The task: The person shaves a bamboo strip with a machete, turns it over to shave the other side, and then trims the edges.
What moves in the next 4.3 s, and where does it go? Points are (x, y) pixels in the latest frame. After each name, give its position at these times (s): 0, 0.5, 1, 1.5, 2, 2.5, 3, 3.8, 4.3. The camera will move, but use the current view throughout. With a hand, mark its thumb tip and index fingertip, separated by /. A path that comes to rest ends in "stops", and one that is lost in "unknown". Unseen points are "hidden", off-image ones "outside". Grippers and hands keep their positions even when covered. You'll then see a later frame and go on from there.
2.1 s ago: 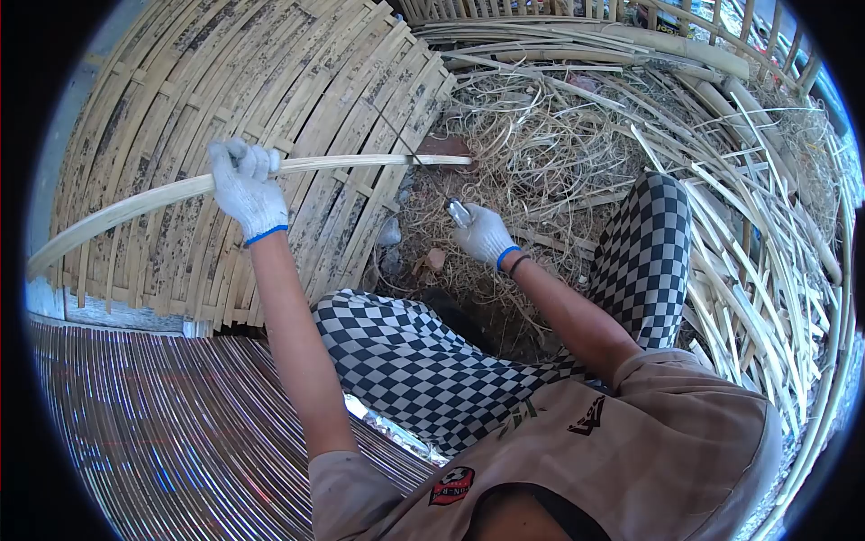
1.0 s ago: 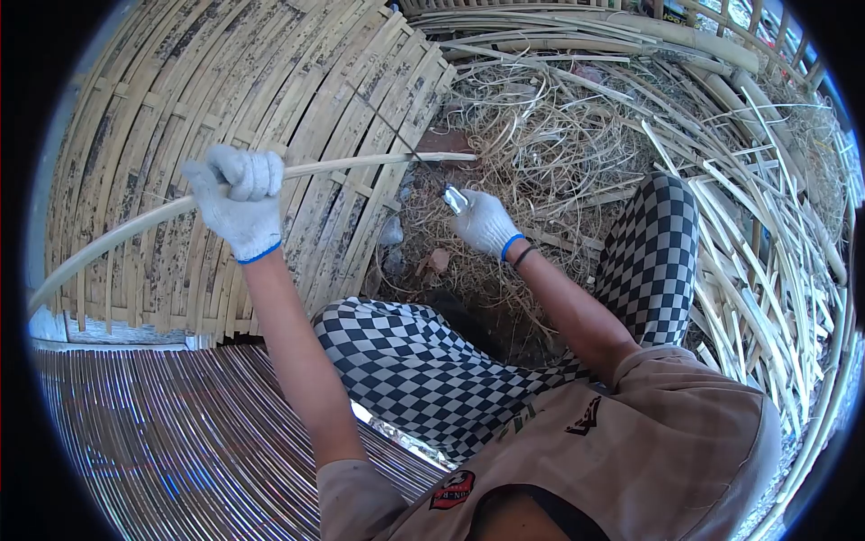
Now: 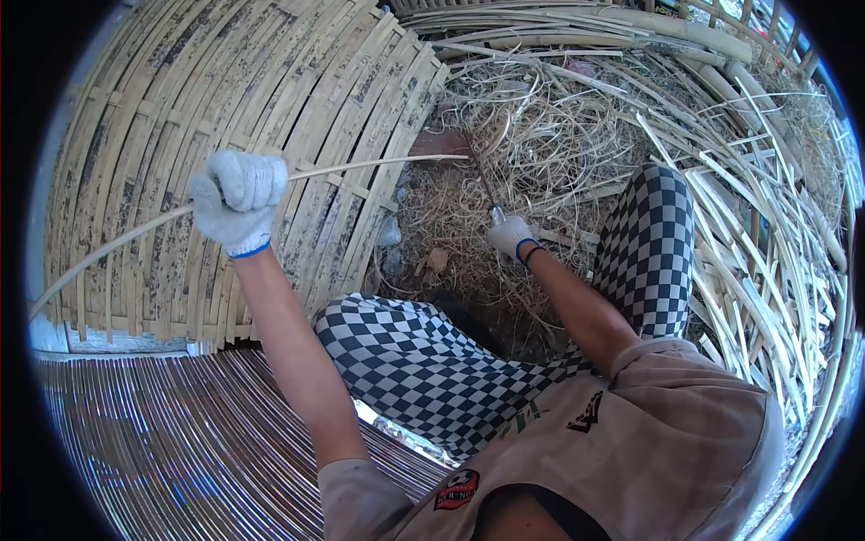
long pale bamboo strip: (292, 176) (292, 179) (293, 177) (282, 183) (283, 178) (250, 156) (266, 155) (260, 155) (227, 157)
machete: (485, 187) (477, 177) (485, 183) (466, 172) (488, 184) (432, 172) (423, 170) (447, 176) (476, 199)
left hand: (182, 186)/(225, 206) (181, 195)/(223, 207) (189, 193)/(226, 210) (181, 206)/(215, 219) (178, 193)/(214, 206) (169, 164)/(203, 148) (176, 142)/(212, 161) (167, 151)/(205, 156) (251, 144)/(265, 137)
right hand: (494, 240)/(498, 235) (486, 234)/(494, 235) (489, 238)/(494, 235) (476, 237)/(482, 238) (490, 241)/(498, 243) (454, 229)/(459, 230) (438, 224)/(446, 227) (462, 229)/(468, 235) (485, 253)/(495, 252)

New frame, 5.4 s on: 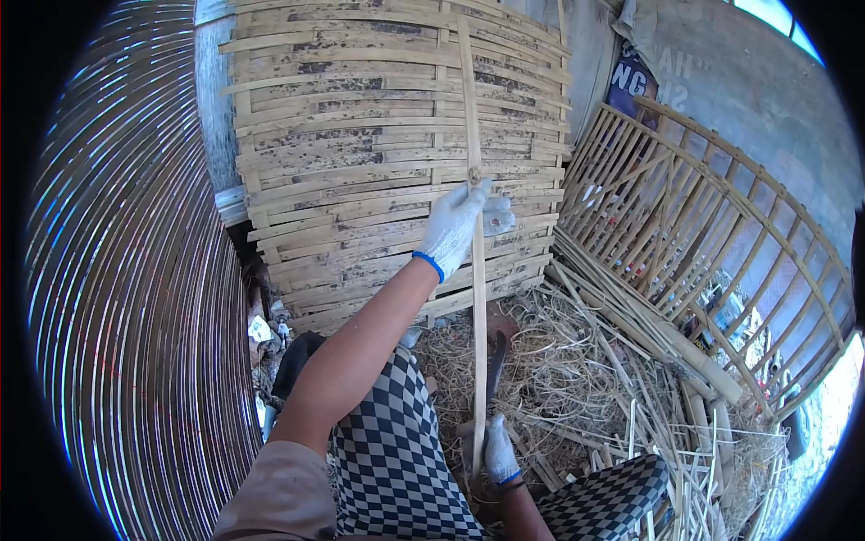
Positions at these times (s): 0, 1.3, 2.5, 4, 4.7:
long pale bamboo strip: (477, 223) (487, 242) (490, 247) (493, 262) (496, 249)
left hand: (484, 186)/(490, 183) (492, 221)/(492, 188) (504, 226)/(515, 214) (509, 249)/(513, 218) (515, 261)/(515, 236)
right hand: (498, 414)/(461, 431) (494, 400)/(482, 417) stops

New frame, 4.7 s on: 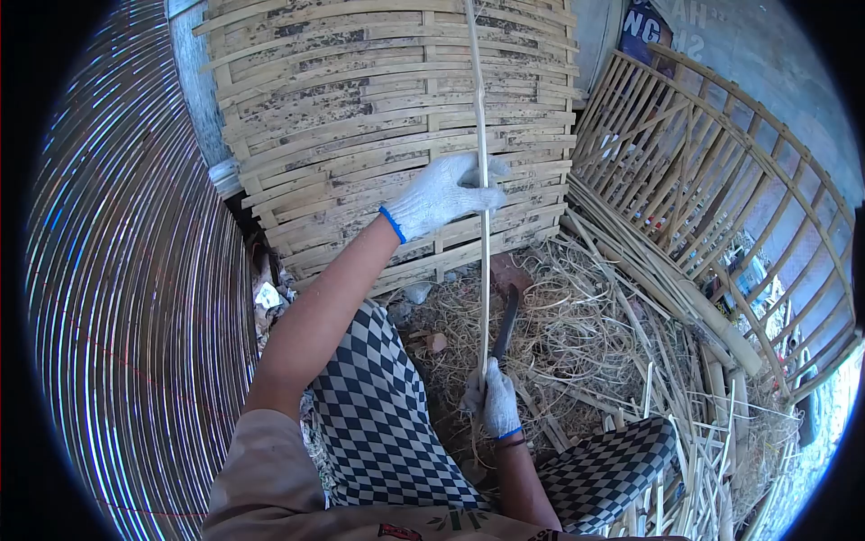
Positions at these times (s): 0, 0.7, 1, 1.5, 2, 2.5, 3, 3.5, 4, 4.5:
long pale bamboo strip: (484, 189) (477, 189) (453, 183) (457, 185) (456, 186) (454, 186) (460, 188) (466, 189) (471, 194) (468, 186)
left hand: (501, 199)/(503, 173) (479, 155)/(492, 157) (461, 138)/(465, 132) (460, 142)/(468, 127) (454, 131)/(476, 132) (445, 124)/(471, 138) (435, 117)/(479, 133) (463, 139)/(485, 136) (483, 168)/(496, 151) (468, 134)/(493, 144)
right hand: (495, 359)/(474, 381) (459, 375)/(454, 374) (458, 381)/(460, 380) (451, 393)/(459, 392) (449, 397)/(455, 397) stops

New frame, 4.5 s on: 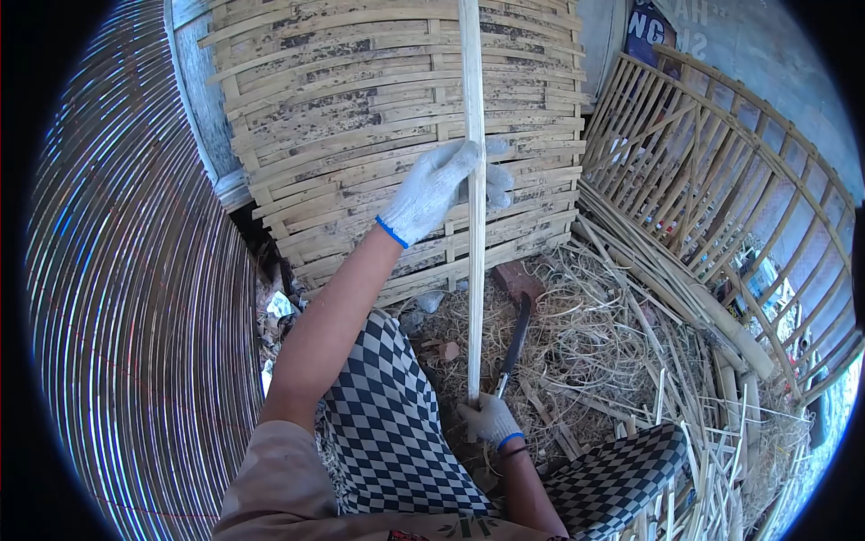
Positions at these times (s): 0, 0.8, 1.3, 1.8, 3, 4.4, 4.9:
long pale bamboo strip: (477, 196) (472, 195) (475, 197) (477, 197) (473, 206) (611, 243) (693, 195)
left hand: (476, 144)/(501, 154) (460, 132)/(490, 165) (463, 135)/(497, 160) (470, 141)/(498, 158) (479, 146)/(495, 157) (541, 195)/(553, 168) (519, 192)/(529, 168)
right hand: (460, 407)/(467, 410) (458, 407)/(466, 409) (459, 408)/(468, 409) (459, 408)/(467, 409) (461, 403)/(469, 404) (526, 386)/(525, 386) (724, 309)/(727, 300)

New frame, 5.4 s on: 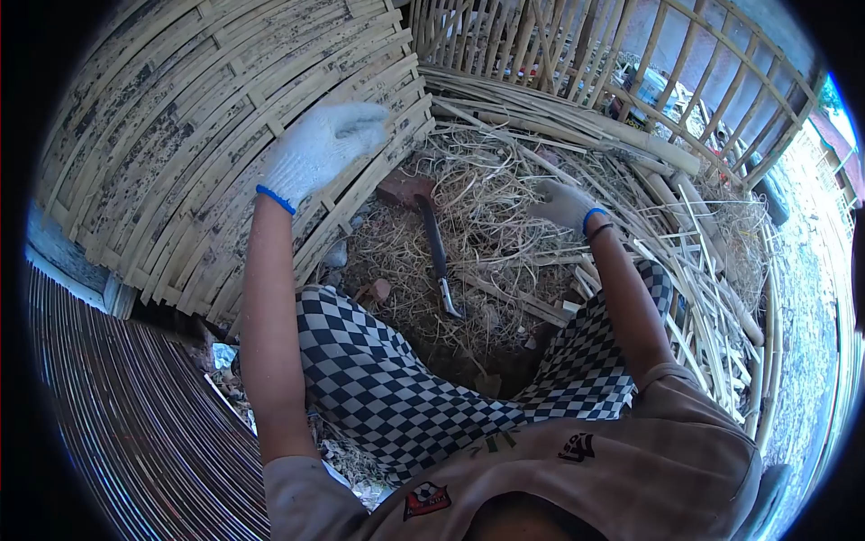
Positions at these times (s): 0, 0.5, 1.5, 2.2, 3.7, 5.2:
long tan bamboo strip: hidden hidden hidden (622, 319) (606, 246) (314, 52)
left hand: (379, 133)/(381, 115) (388, 158)/(389, 141) (567, 266)/(552, 256) (580, 283)/(578, 270) (567, 214)/(582, 216) outside
right hand: (531, 213)/(539, 201) (611, 265)/(616, 257) (595, 292)/(597, 287) (595, 283)/(598, 280) (535, 191)/(540, 174) (431, 295)/(442, 272)

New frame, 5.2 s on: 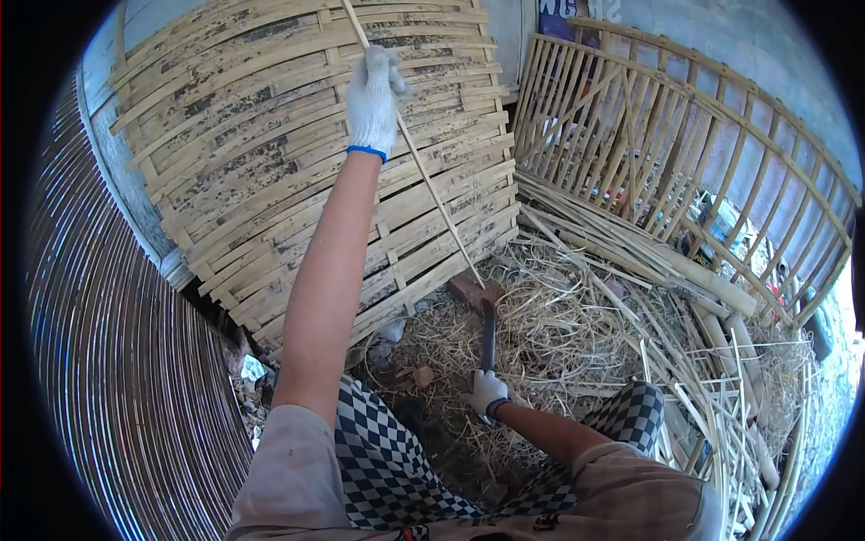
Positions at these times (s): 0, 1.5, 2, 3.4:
machete: (488, 345) (499, 191) (501, 147) (491, 166)
long tan bamboo strip: (411, 146) (393, 149) (421, 160) (422, 184)
left hand: (382, 50)/(398, 59) outside/(396, 20) outside/(417, 11) outside/(403, 21)
right hand: (464, 396)/(482, 378) (495, 254)/(495, 244) (477, 157)/(493, 158) (471, 188)/(487, 182)

